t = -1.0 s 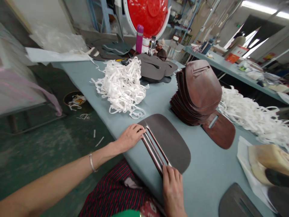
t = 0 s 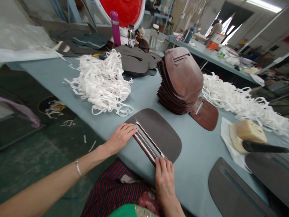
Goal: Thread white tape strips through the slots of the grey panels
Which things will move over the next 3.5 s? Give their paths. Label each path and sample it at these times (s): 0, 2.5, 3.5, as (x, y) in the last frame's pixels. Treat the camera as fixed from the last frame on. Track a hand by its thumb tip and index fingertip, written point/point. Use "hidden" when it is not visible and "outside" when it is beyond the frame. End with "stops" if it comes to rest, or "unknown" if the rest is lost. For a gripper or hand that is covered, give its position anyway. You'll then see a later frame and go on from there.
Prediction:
slotted panel, grey with brown leather face: (156, 135) (194, 132) (209, 120)
slotted dark grey panel: (234, 193) (234, 193) (168, 159)
left hand: (132, 134)/(138, 130) (196, 133)/(190, 134) (161, 138)/(162, 125)
right hand: (159, 165)/(155, 157) (246, 203)/(248, 199) unknown

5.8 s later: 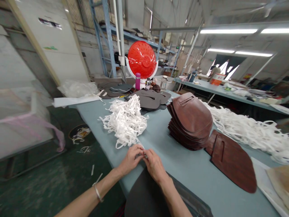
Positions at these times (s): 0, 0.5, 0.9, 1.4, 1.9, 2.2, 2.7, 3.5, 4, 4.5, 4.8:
slotted dark grey panel: (160, 198) (160, 198) (160, 198) (160, 198) (160, 198) (160, 198) (160, 198) outside (183, 216) (179, 212) (178, 210)
white tape strip: (144, 152) (162, 174) (169, 185) (172, 202) (174, 199) (174, 199) (173, 199) (176, 201) (172, 199) (169, 187) (173, 191)
curled white tape strip: hidden (144, 152) (150, 143) stops
left hand: (144, 156)/(145, 156) (135, 144)/(138, 140) (171, 176)/(171, 177) (155, 184)/(152, 188) (151, 179)/(151, 182) (150, 179)/(151, 182) (151, 180)/(150, 183) (158, 178)/(153, 172) (153, 173)/(151, 166) (151, 155)/(155, 151) (152, 156)/(149, 152)
right hand: (146, 158)/(141, 153) (167, 167)/(166, 173) (171, 178)/(169, 187) outside outside outside outside outside outside (187, 208)/(186, 210) (172, 190)/(169, 191)

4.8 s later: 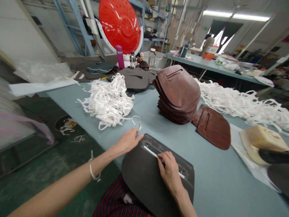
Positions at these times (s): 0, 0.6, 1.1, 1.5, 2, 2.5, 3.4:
slotted dark grey panel: (157, 175) (154, 173) (153, 169) (152, 169) (151, 170) stops
white tape strip: (162, 160) (162, 159) (158, 152) (159, 158) (160, 159) (159, 159) (160, 162)
left hand: (141, 134)/(139, 132) (149, 143)/(150, 138) (146, 144)/(147, 141) (145, 144)/(150, 141) (146, 147)/(151, 145) (146, 147)/(151, 145) (151, 155)/(153, 143)
right hand: (161, 159)/(158, 160) (161, 158)/(160, 156) (159, 149)/(156, 150) (155, 152)/(151, 149) (155, 153)/(151, 150) (172, 188)/(168, 176) (173, 186)/(167, 180)

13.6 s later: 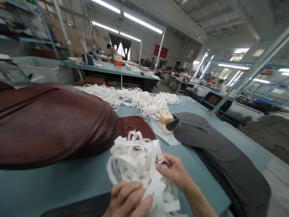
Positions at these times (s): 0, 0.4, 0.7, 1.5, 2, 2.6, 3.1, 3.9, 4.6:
slotted panel, grey with brown leather face: (139, 127) (139, 127) (139, 127) (139, 127) (139, 138) (135, 135) stops
slotted dark grey panel: (84, 208) (84, 208) (84, 208) (84, 208) (84, 208) (84, 208) (84, 208) (84, 208) outside
bunch of white tape strips: (141, 172) (168, 153) (171, 152) (179, 154) stops
white tape strip: hidden hidden hidden (113, 201) outside outside outside (99, 208) (86, 214)
right hand: (157, 170)/(155, 162) (187, 164)/(185, 155) (195, 173)/(192, 165) (166, 172)/(162, 157) (132, 160)/(134, 158) (97, 188)/(101, 176) (127, 206)/(132, 212) (135, 194)/(137, 198) (114, 201)/(110, 201)

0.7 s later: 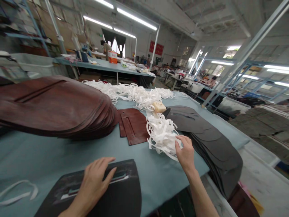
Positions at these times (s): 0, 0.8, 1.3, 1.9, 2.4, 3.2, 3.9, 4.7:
slotted dark grey panel: (95, 196) (95, 196) (95, 196) (95, 196) (95, 196) (95, 196) (107, 213) (105, 216)
bunch of white tape strips: (163, 134) (169, 135) stops
white tape strip: hidden (117, 161) (91, 182) (94, 191) (101, 176) (106, 171) (96, 173) (108, 170)
left hand: (114, 169)/(114, 161) (101, 169)/(99, 177) (53, 207)/(57, 210) (54, 215)/outside (68, 186)/(70, 190) (70, 181)/(68, 188) (75, 184)/(77, 175) (75, 186)/(83, 178)
right hand: (178, 142)/(176, 137) (157, 145)/(154, 134) (130, 140)/(132, 139) (104, 154)/(106, 147) (127, 168)/(131, 173) (133, 162)/(135, 166) (117, 165)/(114, 166) (87, 179)/(83, 178)

